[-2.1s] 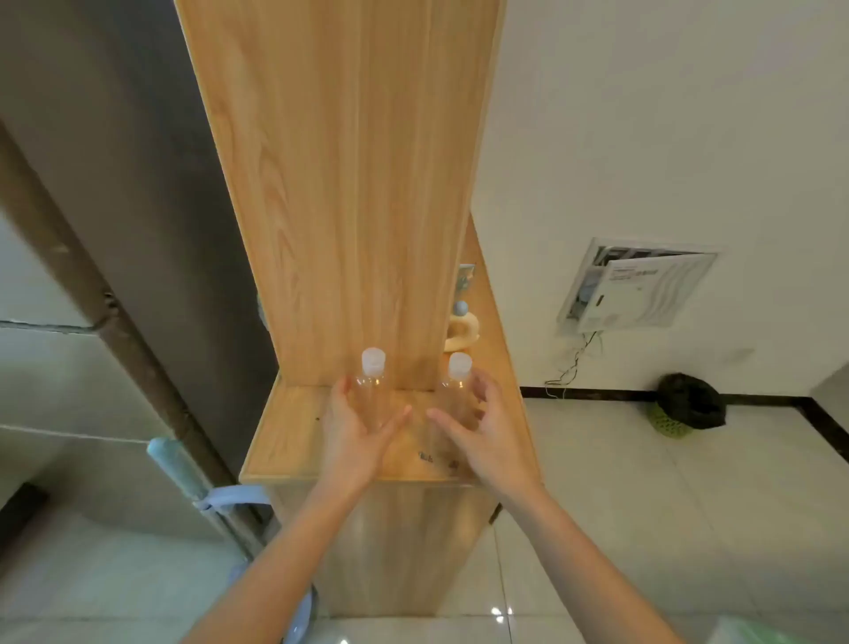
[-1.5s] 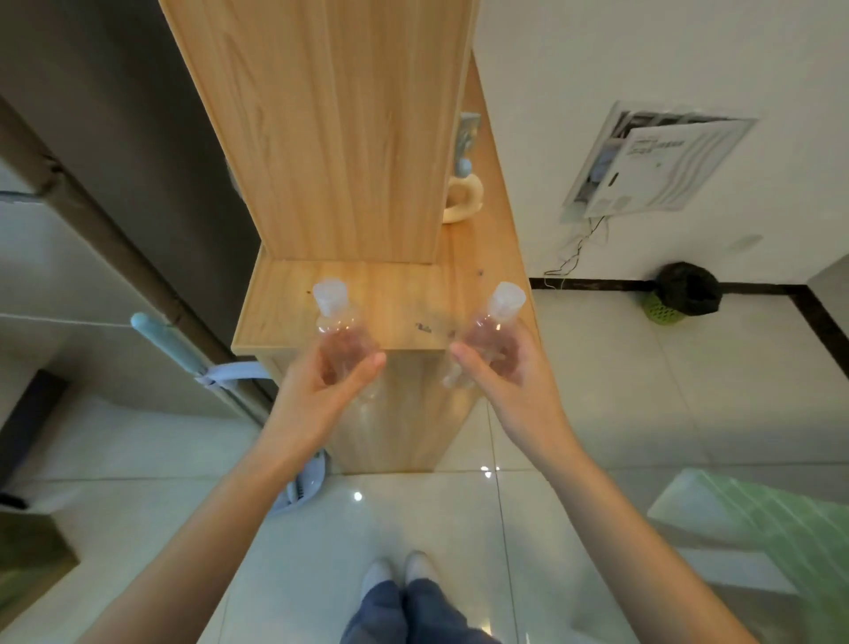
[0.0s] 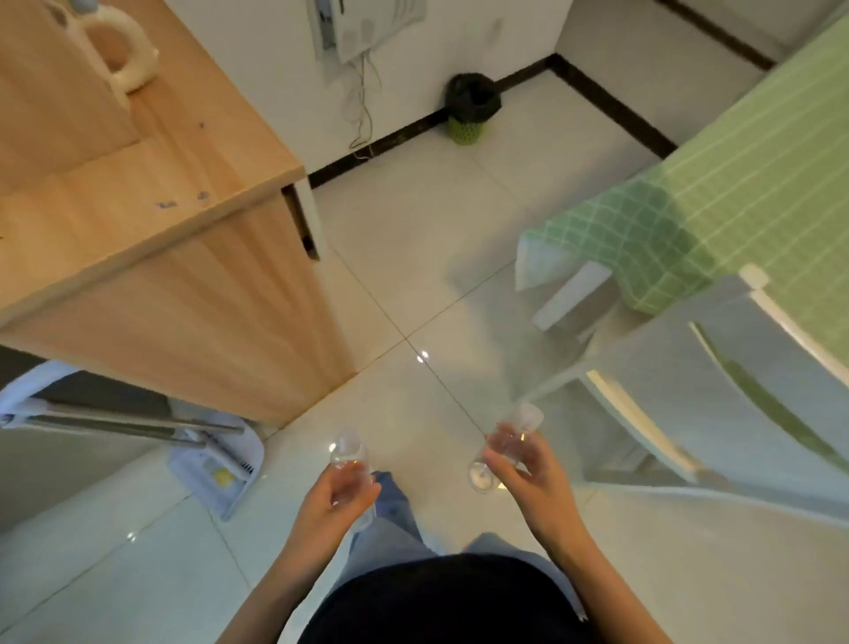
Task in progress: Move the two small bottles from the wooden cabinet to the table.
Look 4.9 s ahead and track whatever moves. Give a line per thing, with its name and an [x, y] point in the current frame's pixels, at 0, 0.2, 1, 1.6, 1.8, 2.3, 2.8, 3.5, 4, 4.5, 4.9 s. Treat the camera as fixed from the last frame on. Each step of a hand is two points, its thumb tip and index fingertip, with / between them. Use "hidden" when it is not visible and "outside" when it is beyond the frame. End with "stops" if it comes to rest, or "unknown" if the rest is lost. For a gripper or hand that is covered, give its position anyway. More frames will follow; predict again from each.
small clear plastic bottle: [352, 483] [441, 504] outside outside outside outside outside outside outside outside outside
small clear plastic bottle: [503, 450] [605, 523] outside outside outside outside outside outside outside outside outside
small translucent bottle cap: [348, 446] [457, 468] outside outside outside outside outside outside outside outside outside
small translucent bottle cap: [528, 417] [641, 498] outside outside outside outside outside outside outside outside outside
left hand: [377, 486]/[371, 468] [462, 511]/[460, 490] outside outside outside outside outside outside outside outside outside
right hand: [483, 453]/[490, 432] [586, 518]/[592, 495] outside outside outside outside outside outside outside outside outside

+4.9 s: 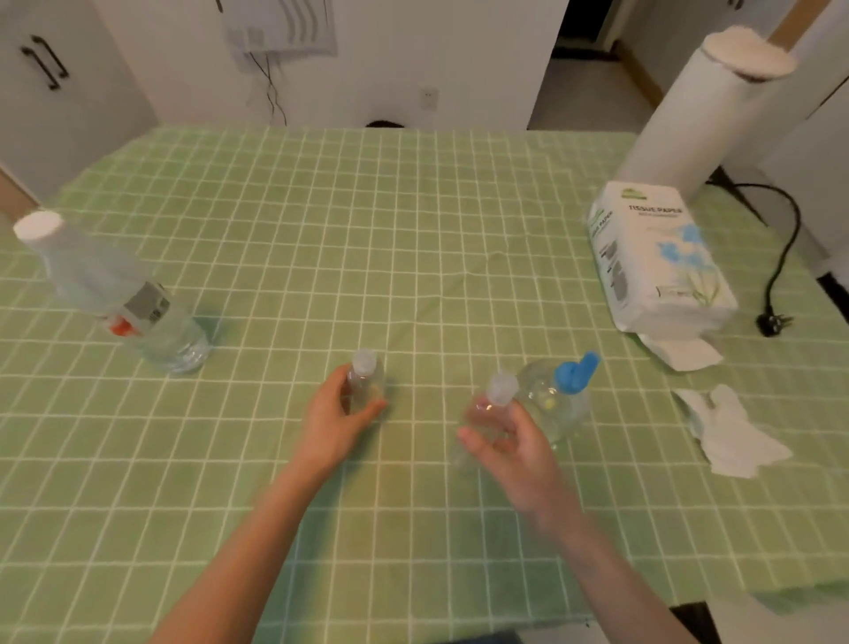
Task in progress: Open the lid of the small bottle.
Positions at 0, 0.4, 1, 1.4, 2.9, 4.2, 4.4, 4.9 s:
small clear plastic bottle: [484, 421] [436, 439] [424, 523] [420, 564] [404, 511] [435, 374] [435, 377] [433, 400]
small translucent bottle cap: [501, 388] [458, 391] [446, 504] [444, 531] [433, 485] [453, 405] [456, 404] [454, 419]
left hand: [388, 403]/[371, 369] [361, 445]/[351, 444] [444, 513]/[427, 490] [454, 562]/[418, 527] [429, 527]/[404, 488] [446, 383]/[428, 352] [448, 396]/[416, 352] [369, 407]/[320, 382]
right hand: [460, 433]/[464, 399] [422, 445]/[425, 408] [425, 543]/[427, 482] [426, 536]/[445, 507] [414, 496]/[410, 472] [442, 401]/[454, 386] [445, 402]/[455, 387] [441, 436]/[456, 411]

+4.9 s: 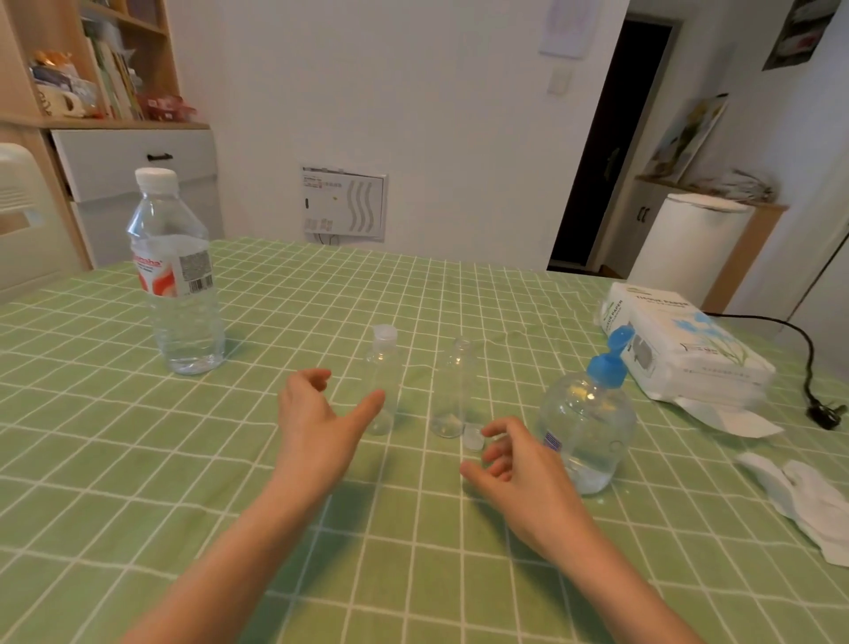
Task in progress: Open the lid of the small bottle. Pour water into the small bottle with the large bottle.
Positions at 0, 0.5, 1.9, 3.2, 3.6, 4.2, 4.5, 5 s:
small clear plastic bottle: [381, 385] [402, 400] [394, 526] [317, 468] [336, 464] [542, 423] [568, 411] [574, 404]
small translucent bottle cap: [385, 333] [418, 362] [444, 494] [407, 455] stops
left hand: [382, 389]/[333, 365] [426, 428]/[409, 402] [419, 572]/[397, 526] [355, 482]/[343, 471] [378, 495]/[362, 460] [597, 415]/[581, 395] [606, 418]/[588, 396] [609, 409]/[589, 386]
right hand: [458, 456]/[477, 427] [436, 430]/[445, 417] [422, 510]/[409, 485] [387, 464]/[399, 437] [403, 457]/[413, 423] [671, 367]/[657, 373] [614, 291]/[600, 299] [575, 282]/[562, 320]

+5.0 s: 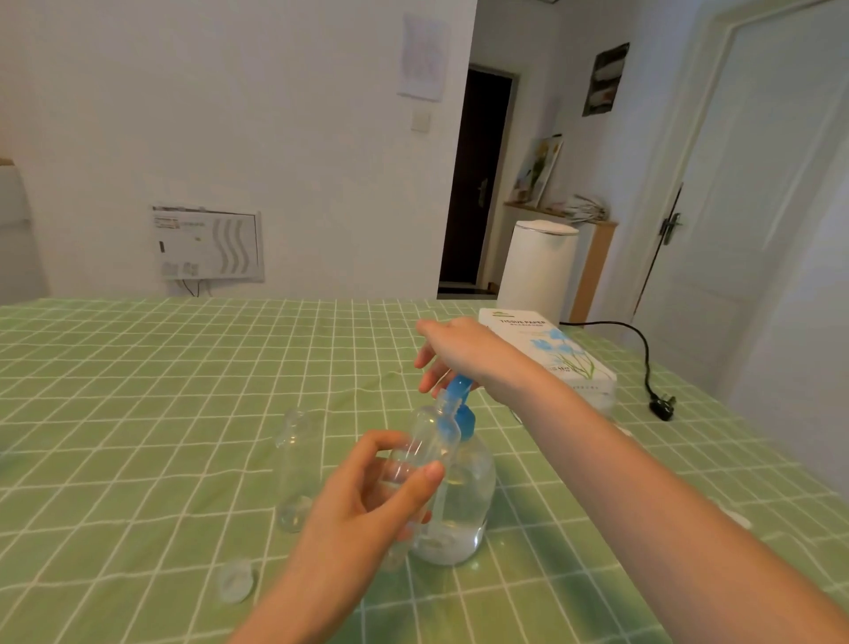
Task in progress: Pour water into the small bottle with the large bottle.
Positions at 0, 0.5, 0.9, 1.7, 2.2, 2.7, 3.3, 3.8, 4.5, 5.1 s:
left hand: [443, 484]/[433, 449] [444, 490]/[433, 448] [445, 506]/[429, 460] [444, 496]/[429, 456] stops
right hand: [419, 325]/[413, 367] [417, 351]/[414, 380] [416, 368]/[412, 390] [410, 357]/[415, 377] [399, 356]/[411, 377] [407, 348]/[412, 365] [407, 347]/[417, 357] [398, 368]/[409, 380] [405, 369]/[409, 376] [401, 356]/[417, 361]

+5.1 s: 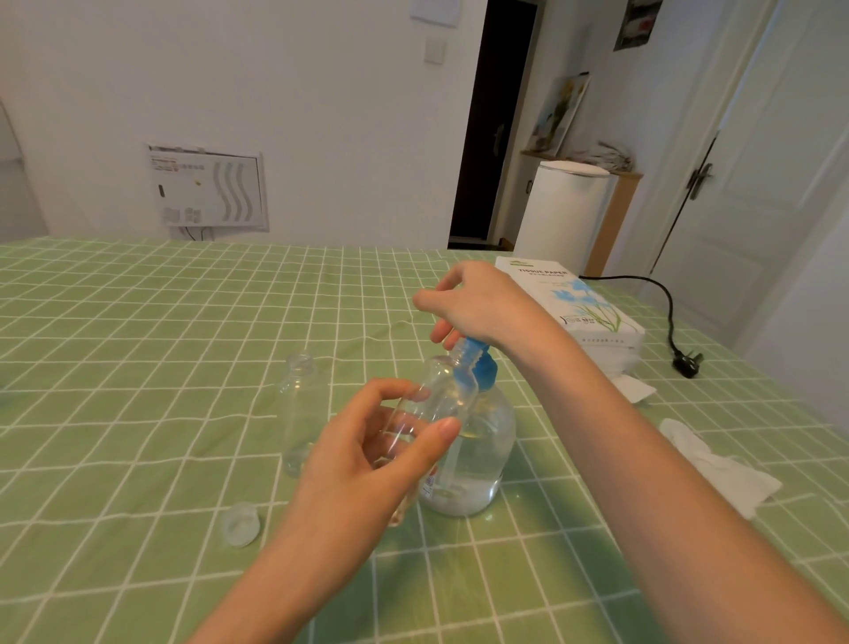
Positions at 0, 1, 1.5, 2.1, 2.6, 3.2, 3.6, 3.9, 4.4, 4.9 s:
right hand: [415, 299]/[431, 306] [414, 308]/[435, 316] [424, 306]/[436, 315] [425, 299]/[433, 309] [424, 309]/[422, 318] [424, 314]/[416, 313] [422, 295]/[418, 297] [422, 305]/[418, 309] [420, 295]/[421, 299] [423, 315]/[420, 318]

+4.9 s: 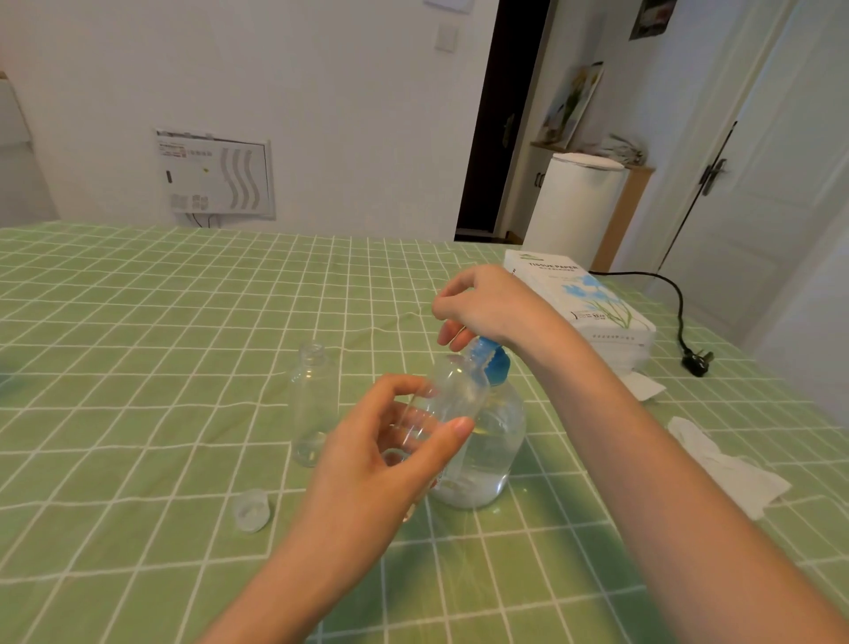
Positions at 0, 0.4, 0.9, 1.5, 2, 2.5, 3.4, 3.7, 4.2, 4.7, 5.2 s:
left hand: [477, 440]/[459, 399] [481, 430]/[462, 391] [478, 445]/[457, 404] [483, 424]/[462, 383] [485, 438]/[460, 403] [485, 427]/[461, 388] [483, 436]/[459, 399] [483, 431]/[462, 394] [477, 441]/[453, 403] [482, 426]/[461, 389] [483, 429]/[459, 393]
right hand: [434, 307]/[432, 311] [436, 283]/[433, 285] [429, 311]/[429, 315] [431, 284]/[422, 304] [431, 299]/[422, 327] [432, 294]/[438, 311] [435, 312]/[438, 317] [430, 302]/[437, 309] [432, 320]/[430, 325] [434, 304]/[441, 301] [425, 299]/[422, 306]

